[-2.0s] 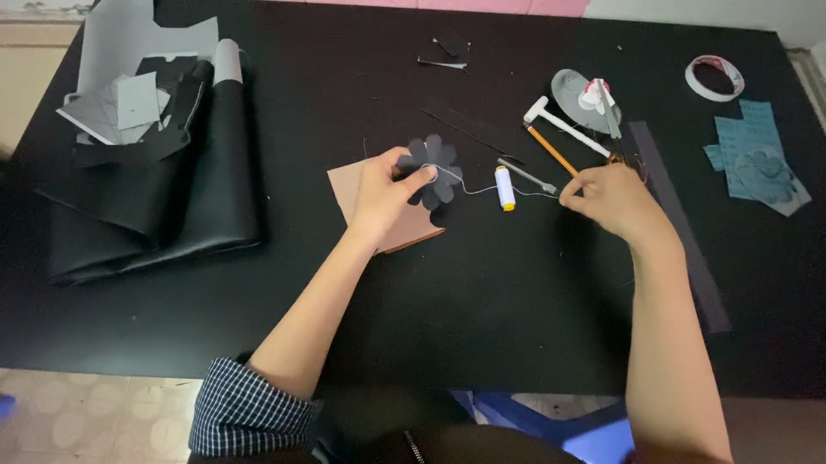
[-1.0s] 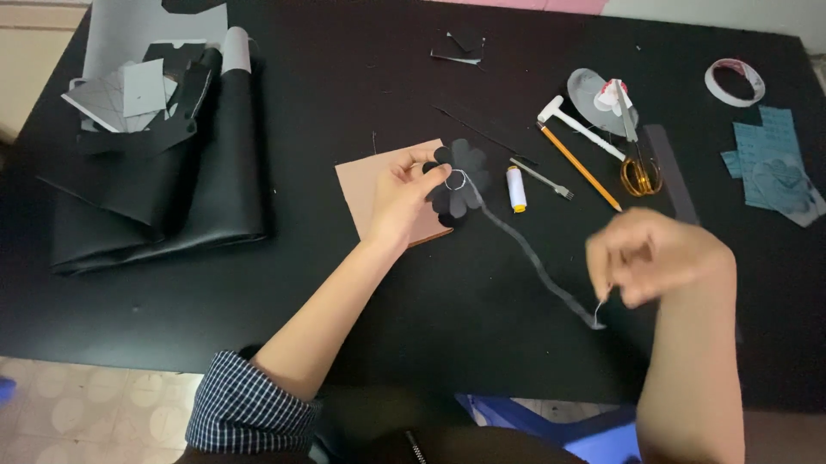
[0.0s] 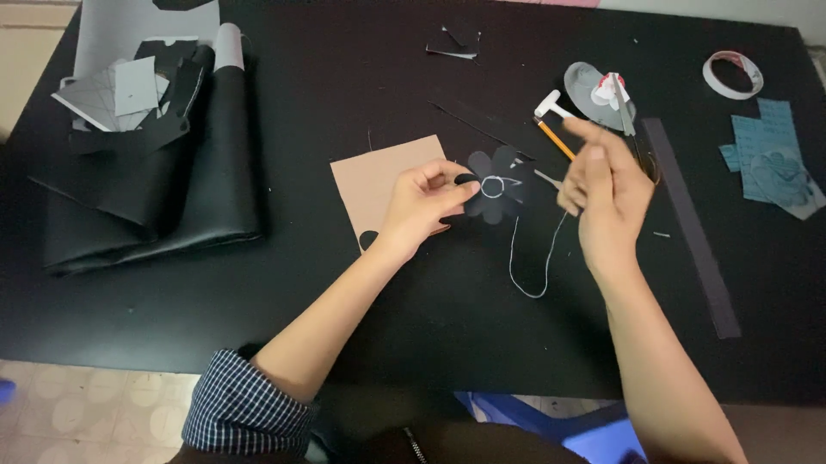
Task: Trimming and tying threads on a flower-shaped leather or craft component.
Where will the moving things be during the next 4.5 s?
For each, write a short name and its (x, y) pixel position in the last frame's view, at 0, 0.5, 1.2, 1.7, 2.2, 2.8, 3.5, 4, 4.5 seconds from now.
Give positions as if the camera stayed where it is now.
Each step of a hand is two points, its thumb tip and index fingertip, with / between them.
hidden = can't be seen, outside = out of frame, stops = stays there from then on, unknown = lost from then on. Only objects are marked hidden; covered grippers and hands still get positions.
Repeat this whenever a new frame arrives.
needle with white thread: (532, 286) (523, 265) (520, 266) (522, 265) (522, 265) (524, 260) stops
left hand: (478, 187)/(475, 175) (479, 180)/(477, 166) (478, 179)/(477, 170) (481, 180)/(481, 174) (481, 185)/(478, 172) (477, 187)/(475, 175) (482, 187)/(483, 179) (476, 195)/(486, 185) (484, 193)/(492, 183)
right hand: (595, 144)/(569, 121) (503, 189)/(496, 184) (498, 192)/(490, 182) (499, 193)/(491, 181) (500, 197)/(516, 143) (498, 200)/(499, 175) (499, 206)/(502, 208) (501, 201)/(503, 210) (500, 188)/(503, 171)

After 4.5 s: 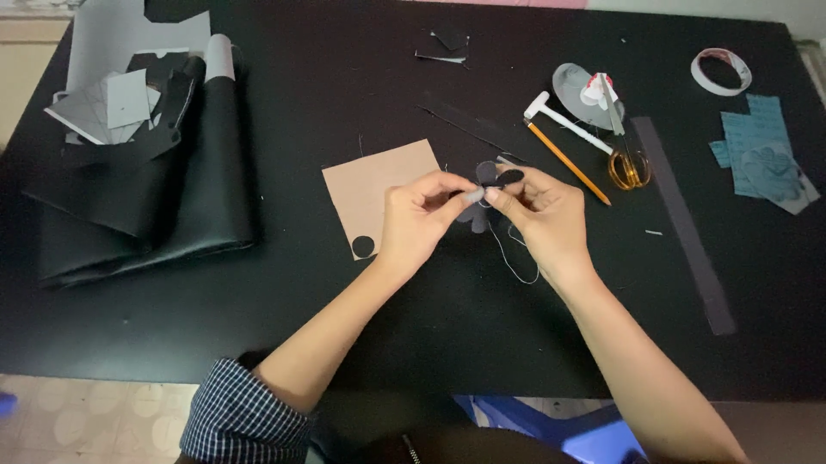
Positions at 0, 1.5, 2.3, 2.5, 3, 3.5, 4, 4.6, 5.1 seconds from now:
black leather flower: (485, 196) (481, 203) (351, 134) (399, 136) (472, 217) (465, 193) (451, 189) (439, 175) (420, 154)
needle with white thread: (518, 262) (506, 248) (403, 166) (408, 189) (460, 242) (495, 170) (540, 170) (549, 167) (576, 157)
left hand: (472, 196)/(479, 185) (467, 187)/(470, 173) (334, 129)/(330, 123) (382, 132)/(381, 122) (467, 203)/(478, 196) (453, 179)/(455, 168) (443, 173)/(445, 165) (429, 165)/(431, 158) (404, 144)/(406, 145)
right hand: (488, 190)/(490, 173) (503, 174)/(482, 189) (516, 191)/(508, 209) (535, 182)/(513, 195) (489, 193)/(477, 200) (571, 140)/(571, 144) (637, 128)/(631, 124) (680, 135)/(678, 125) (761, 141)/(746, 154)

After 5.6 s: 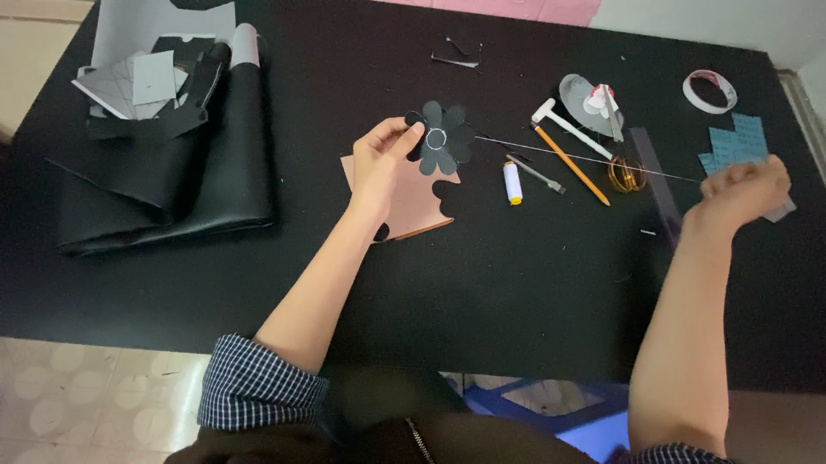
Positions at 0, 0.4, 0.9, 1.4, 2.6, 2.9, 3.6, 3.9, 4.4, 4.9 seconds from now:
black leather flower: (436, 138) (468, 158) (504, 190) (496, 187) (500, 191) (500, 197) (502, 197) (502, 198) (497, 209) (505, 197)
needle with white thread: (583, 159) (581, 186) hidden hidden hidden hidden hidden hidden hidden hidden
left hand: (419, 128)/(424, 129) (452, 148)/(449, 140) (487, 180)/(486, 169) (486, 174)/(482, 159) (490, 179)/(485, 162) (489, 183)/(487, 170) (488, 180)/(489, 170) (489, 180)/(490, 170) (489, 190)/(492, 180) (489, 186)/(496, 170)
right hand: (765, 163)/(751, 175) (687, 124)/(700, 113) (501, 185)/(504, 179) (498, 184)/(502, 185) (504, 177)/(507, 194) (511, 176)/(512, 193) (505, 180)/(506, 191) (507, 180)/(507, 196) (509, 182)/(508, 196) (502, 186)/(511, 198)

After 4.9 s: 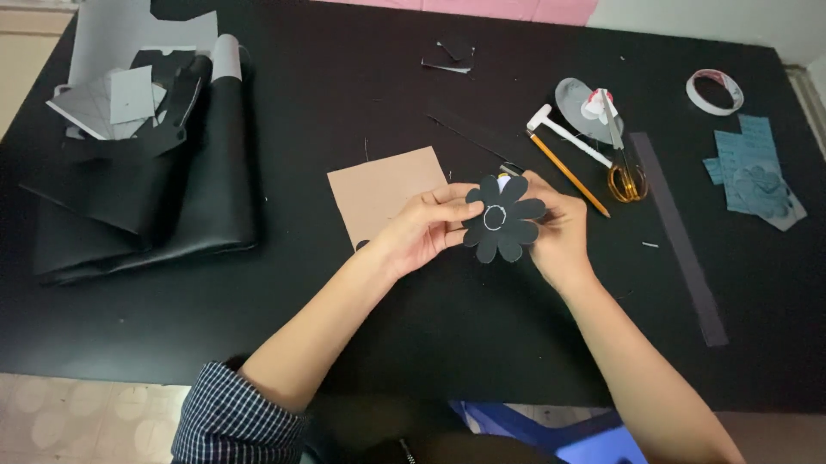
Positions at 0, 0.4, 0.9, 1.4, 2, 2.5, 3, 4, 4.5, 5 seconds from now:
black leather flower: (497, 218) (500, 219) (500, 209) (478, 179) (433, 166) (407, 151) (368, 137) (463, 168) (485, 188) (485, 189)
needle with white thread: hidden hidden hidden (493, 215) (473, 193) (501, 142) (531, 121) (483, 202) stops
left hand: (480, 207)/(487, 188) (483, 207)/(481, 179) (484, 203)/(473, 159) (470, 187)/(458, 174) (426, 163)/(410, 147) (392, 145)/(382, 130) (353, 136)/(337, 128) (451, 168)/(442, 156) (470, 184)/(462, 167) (472, 187)/(467, 169)
right hand: (492, 208)/(502, 222) (484, 208)/(488, 199) (491, 204)/(509, 169) (535, 175)/(513, 195) (499, 199)/(487, 210) (605, 157)/(600, 152) (702, 135)/(700, 127) (524, 188)/(519, 176) (492, 203)/(488, 193) (496, 205)/(493, 191)

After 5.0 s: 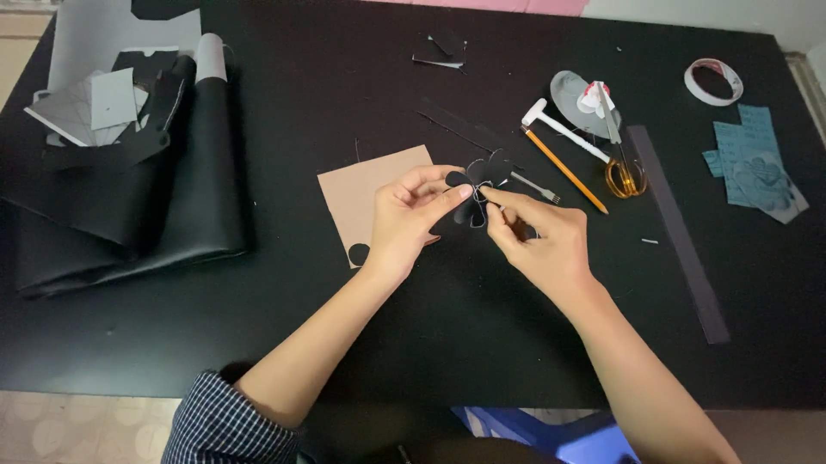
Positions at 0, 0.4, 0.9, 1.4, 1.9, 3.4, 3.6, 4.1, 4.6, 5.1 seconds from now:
black leather flower: (479, 191) (479, 192) (481, 188) (487, 202) (371, 125) (422, 163) (467, 223) (474, 231) (452, 194) (453, 180)
needle with white thread: (480, 206) (480, 207) (475, 212) (483, 213) (434, 170) (446, 208) (453, 231) (456, 242) (495, 172) (543, 176)
left hand: (466, 189)/(460, 170) (465, 190)/(460, 171) (464, 190)/(467, 180) (478, 207)/(481, 202) (358, 131)/(355, 124) (417, 154)/(411, 142) (461, 208)/(456, 194) (468, 219)/(469, 206) (439, 182)/(436, 169) (433, 170)/(430, 162)
right hand: (491, 207)/(487, 193) (492, 206)/(487, 190) (490, 205)/(484, 188) (496, 198)/(496, 168) (498, 208)/(486, 169) (566, 165)/(546, 153) (508, 187)/(493, 171) (488, 206)/(483, 212) (584, 147)/(575, 151) (643, 137)/(629, 140)

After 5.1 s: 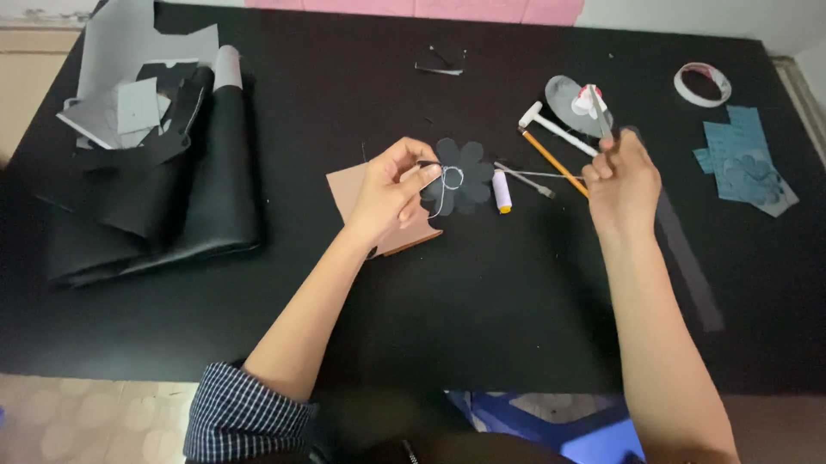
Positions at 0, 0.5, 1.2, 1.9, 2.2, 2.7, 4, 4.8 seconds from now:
black leather flower: (454, 177) (447, 188) (444, 198) (432, 180) (424, 166) (430, 168) (484, 197) (486, 201)
needle with white thread: (539, 174) (543, 178) (549, 184) (572, 176) (573, 172) (568, 187) hidden hidden
left hand: (436, 167)/(434, 160) (433, 178)/(427, 178) (430, 190)/(412, 192) (417, 173)/(416, 171) (406, 159)/(409, 157) (413, 161)/(411, 149) (466, 187)/(470, 180) (464, 186)/(467, 179)
right hand: (632, 135)/(619, 139) (662, 135)/(654, 126) (696, 143)/(700, 151) (731, 156)/(732, 166) (748, 159)/(738, 166) (711, 151)/(706, 144) (475, 195)/(490, 200) (477, 190)/(485, 195)

